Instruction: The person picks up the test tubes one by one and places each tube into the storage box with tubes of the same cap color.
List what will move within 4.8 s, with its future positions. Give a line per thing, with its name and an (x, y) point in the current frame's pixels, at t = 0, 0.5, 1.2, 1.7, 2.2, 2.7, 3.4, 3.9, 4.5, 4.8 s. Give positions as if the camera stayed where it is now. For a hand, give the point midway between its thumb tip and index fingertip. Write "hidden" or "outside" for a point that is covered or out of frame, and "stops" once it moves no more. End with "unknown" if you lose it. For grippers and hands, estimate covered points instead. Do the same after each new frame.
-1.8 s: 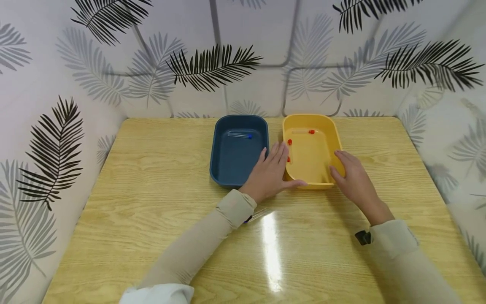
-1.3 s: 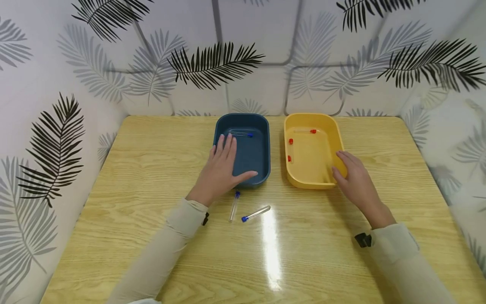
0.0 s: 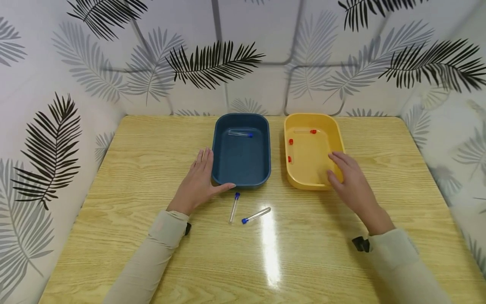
clear test tube with blue cap: (257, 215) (257, 215) (257, 215) (256, 219) (256, 218) (260, 218) (277, 190) (281, 164) (272, 149) (263, 146)
right hand: (322, 163) (284, 189) (259, 211) (255, 213) (256, 213) (261, 212) (275, 189) (279, 164) (270, 149) (261, 146)

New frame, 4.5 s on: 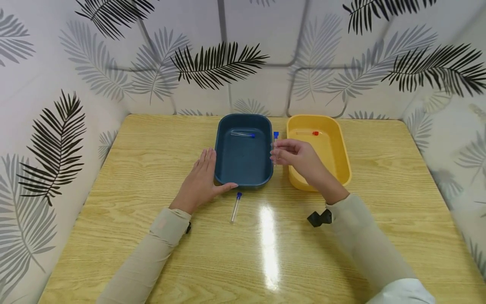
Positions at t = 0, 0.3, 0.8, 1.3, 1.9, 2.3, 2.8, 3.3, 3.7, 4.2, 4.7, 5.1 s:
clear test tube with blue cap: (275, 149) (266, 146) (252, 144) (241, 145) (234, 154) (232, 156) (232, 156) (230, 160) stops
right hand: (273, 149) (264, 147) (252, 143) (242, 144) (236, 154) (234, 157) (234, 157) (237, 151) (238, 150) (249, 155) (259, 181) (254, 199)

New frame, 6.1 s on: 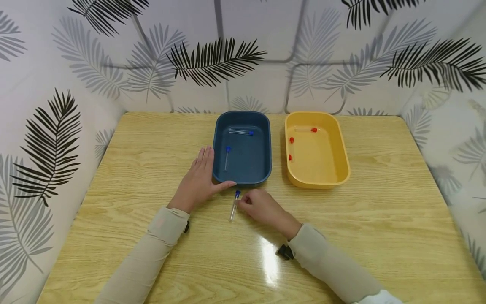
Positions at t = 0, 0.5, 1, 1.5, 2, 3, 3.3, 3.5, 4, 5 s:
clear test tube with blue cap: (235, 205) (235, 205) (235, 207) (240, 210) (243, 211) (254, 208) (262, 194) (267, 176) (266, 148) (252, 122)
right hand: (242, 204) (241, 203) (240, 205) (239, 206) (243, 205) (252, 201) (259, 186) (263, 172) (261, 143) (250, 119)

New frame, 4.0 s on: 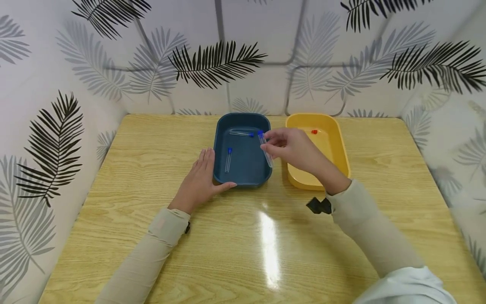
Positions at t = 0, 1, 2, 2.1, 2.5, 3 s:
clear test tube with blue cap: (267, 149) (253, 124) (244, 140) (244, 141) (242, 144) (243, 145)
right hand: (262, 144) (251, 121) (244, 137) (243, 138) stops

